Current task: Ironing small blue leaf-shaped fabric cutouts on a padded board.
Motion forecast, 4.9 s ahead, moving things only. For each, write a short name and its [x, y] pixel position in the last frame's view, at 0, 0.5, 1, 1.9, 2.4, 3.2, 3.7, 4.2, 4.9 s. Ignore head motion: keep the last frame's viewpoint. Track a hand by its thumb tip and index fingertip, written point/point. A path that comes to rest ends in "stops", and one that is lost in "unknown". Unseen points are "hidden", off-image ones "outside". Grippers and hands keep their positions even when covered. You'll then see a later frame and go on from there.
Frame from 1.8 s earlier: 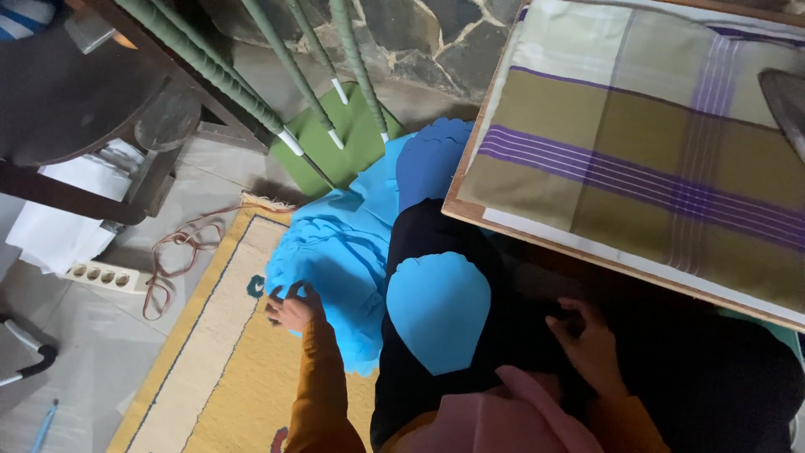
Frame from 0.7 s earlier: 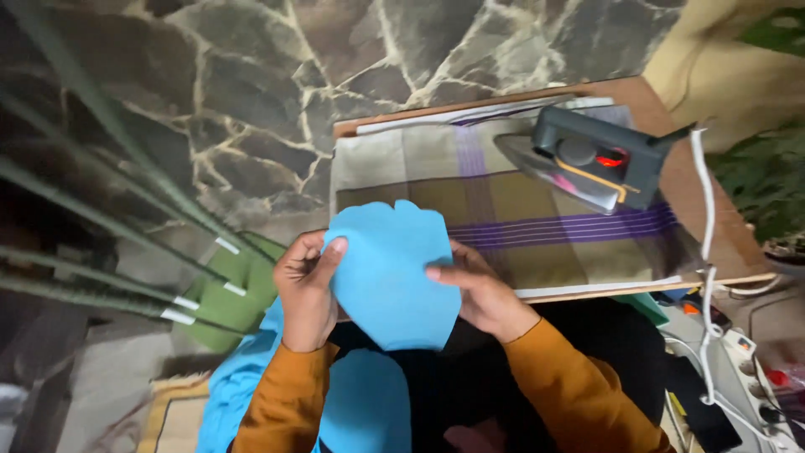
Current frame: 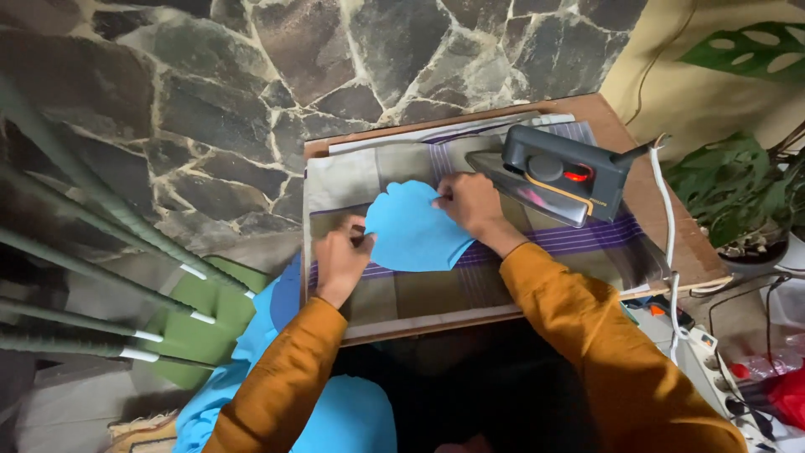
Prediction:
gray electric iron: [560, 175] [543, 176] [537, 178] [454, 185] [452, 201] [441, 188] [468, 219] [470, 249] [458, 249]
light blue leaf-shaped fabric cutout: [416, 228] [423, 227] [422, 230] [404, 233] stops
left hand: [374, 237]/[364, 227] [416, 239]/[429, 210] [429, 240]/[434, 208] [442, 279]/[443, 261] [478, 305]/[461, 268] [484, 323]/[471, 279] [476, 350]/[469, 301] [399, 322]/[397, 302] [345, 281]/[350, 267]
right hand: [442, 204]/[442, 196] [520, 157]/[524, 120] [510, 157]/[519, 136] [421, 176]/[426, 149] [424, 206]/[421, 171] [403, 173]/[433, 155] [433, 219]/[440, 186] [449, 266]/[457, 235] [441, 265]/[438, 234]

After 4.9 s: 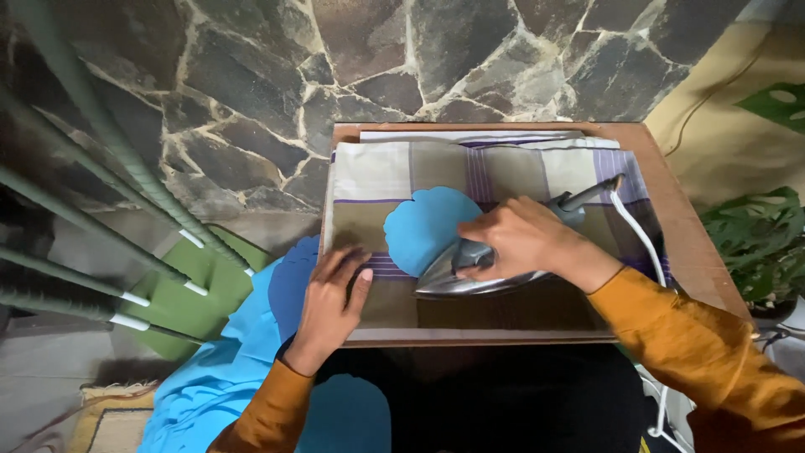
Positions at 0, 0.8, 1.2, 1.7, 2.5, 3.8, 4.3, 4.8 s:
gray electric iron: [493, 260] [431, 216] [458, 246] [497, 265] [474, 214] [580, 207] [577, 202] [535, 224]
light blue leaf-shaped fabric cutout: [430, 229] [430, 229] [430, 229] [430, 229] [439, 245] [480, 217] [428, 243] [445, 254]
left hand: [368, 272]/[373, 257] [351, 262]/[349, 240] [346, 259]/[345, 237] [351, 261]/[343, 235] [432, 276]/[417, 239] [436, 198]/[441, 197] [432, 198]/[430, 201] [417, 272]/[418, 251]
right hand: [469, 272]/[470, 239] [387, 202]/[407, 179] [421, 244]/[433, 212] [462, 274]/[473, 243] [435, 194]/[459, 167] [543, 175]/[574, 153] [540, 175]/[569, 150] [490, 205]/[518, 188]

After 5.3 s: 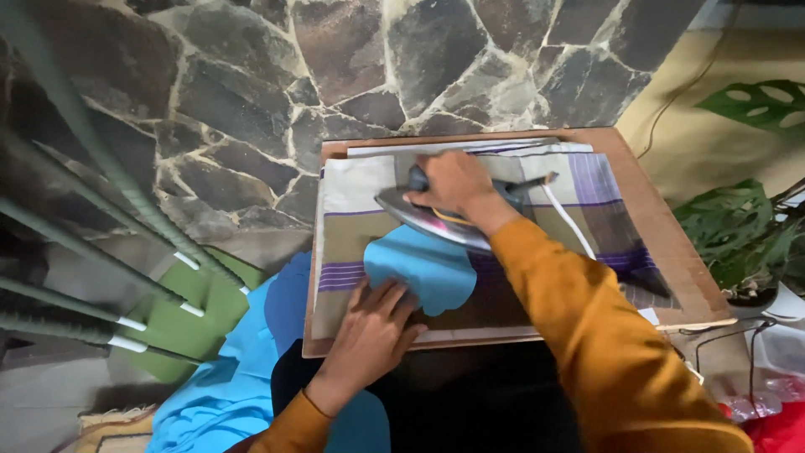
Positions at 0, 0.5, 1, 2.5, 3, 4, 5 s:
gray electric iron: [450, 211] [485, 218] [550, 206] [467, 228] [397, 233] [476, 245] [474, 243]
light blue leaf-shaped fabric cutout: [421, 268] [419, 265] [409, 259] [381, 254] stops
left hand: [422, 327]/[414, 302] [380, 250]/[361, 238] [388, 228]/[397, 228] [383, 321]/[377, 298] [363, 324]/[361, 313] [370, 307]/[385, 292] [366, 300]/[373, 302]
right hand: [410, 197]/[429, 168] [445, 203]/[469, 182] [512, 185]/[536, 164] [432, 215]/[444, 201] [355, 227]/[377, 201] [441, 233]/[479, 226] [442, 232]/[470, 215]

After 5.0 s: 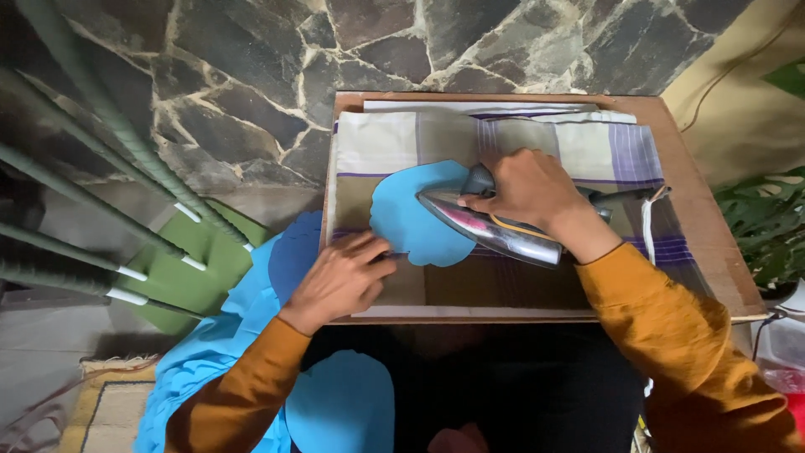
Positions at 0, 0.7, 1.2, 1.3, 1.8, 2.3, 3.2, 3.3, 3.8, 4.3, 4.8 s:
gray electric iron: [501, 220] [449, 224] [434, 214] [433, 215] [471, 256] [439, 205] [527, 168] [532, 166] [587, 176] [590, 178] [535, 210]
light blue leaf-shaped fabric cutout: [419, 215] [419, 215] [419, 215] [419, 215] [419, 215] [433, 249] [431, 213] [435, 213] [427, 181] [452, 179] [423, 226]
left hand: [377, 271]/[386, 273] [363, 303]/[362, 263] [220, 294]/[213, 310] [240, 288]/[212, 270] [351, 264]/[333, 226] [423, 246]/[392, 207] [423, 234]/[392, 210] [410, 214]/[388, 197] [409, 144]/[397, 137] [449, 224]/[452, 224] [420, 298]/[415, 260]
right hand: [468, 204]/[499, 188] [412, 213]/[438, 197] [393, 201]/[421, 178] [392, 201]/[419, 178] [431, 257]/[454, 229] [395, 182]/[420, 157] [488, 144]/[519, 124] [490, 140]/[521, 115] [551, 146]/[578, 126] [553, 147]/[579, 128] [485, 187]/[536, 189]

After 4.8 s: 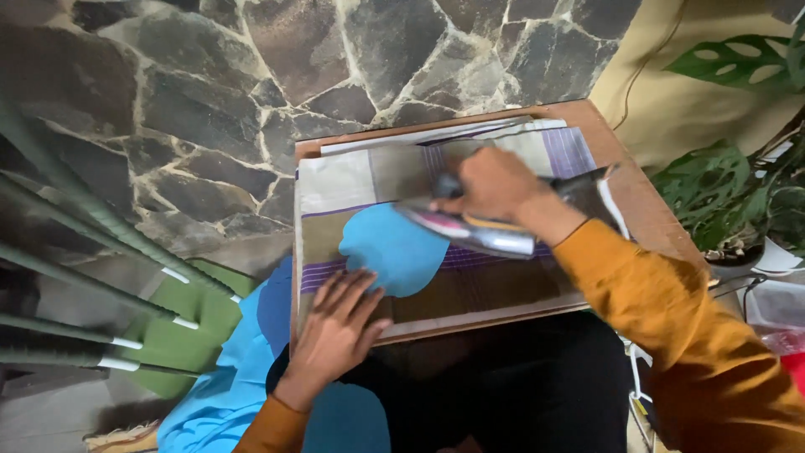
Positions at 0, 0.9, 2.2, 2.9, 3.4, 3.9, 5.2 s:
gray electric iron: [481, 220] [445, 253] [458, 234] [500, 190] stops
light blue leaf-shaped fabric cutout: [394, 248] [394, 248] [401, 255] [397, 246] [367, 256] [327, 427] [347, 429]
left hand: [390, 321]/[381, 286] [331, 322]/[331, 304] [373, 257]/[352, 227] [371, 230]/[357, 224] [345, 264]/[332, 230] [251, 440]/[239, 434] outside
right hand: [435, 208]/[481, 201] [406, 246]/[439, 236] [415, 219]/[441, 193] [457, 180]/[479, 148] [408, 239]/[391, 226] [354, 419]/[363, 418] outside

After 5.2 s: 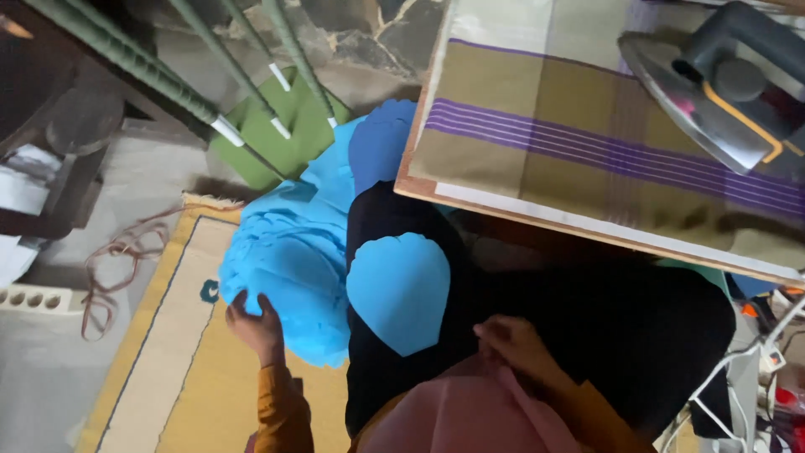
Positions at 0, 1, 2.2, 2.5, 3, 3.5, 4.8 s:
gray electric iron: [720, 91] [720, 91] [763, 104] [753, 104] [753, 105] [649, 136] [548, 89]
light blue leaf-shaped fabric cutout: hidden hidden [597, 111] outside [594, 96] [556, 113] [556, 113]
left hand: [261, 297]/[245, 292] [268, 292]/[265, 297] [600, 42]/[604, 39] outside [604, 169]/[603, 164] [490, 101]/[484, 70] [470, 100]/[459, 67]
right hand: [479, 331]/[479, 343] [501, 330]/[499, 332] [760, 77]/[797, 31] [763, 61]/[792, 26] [752, 63]/[787, 32] [632, 89]/[659, 66] [521, 37]/[553, 28]

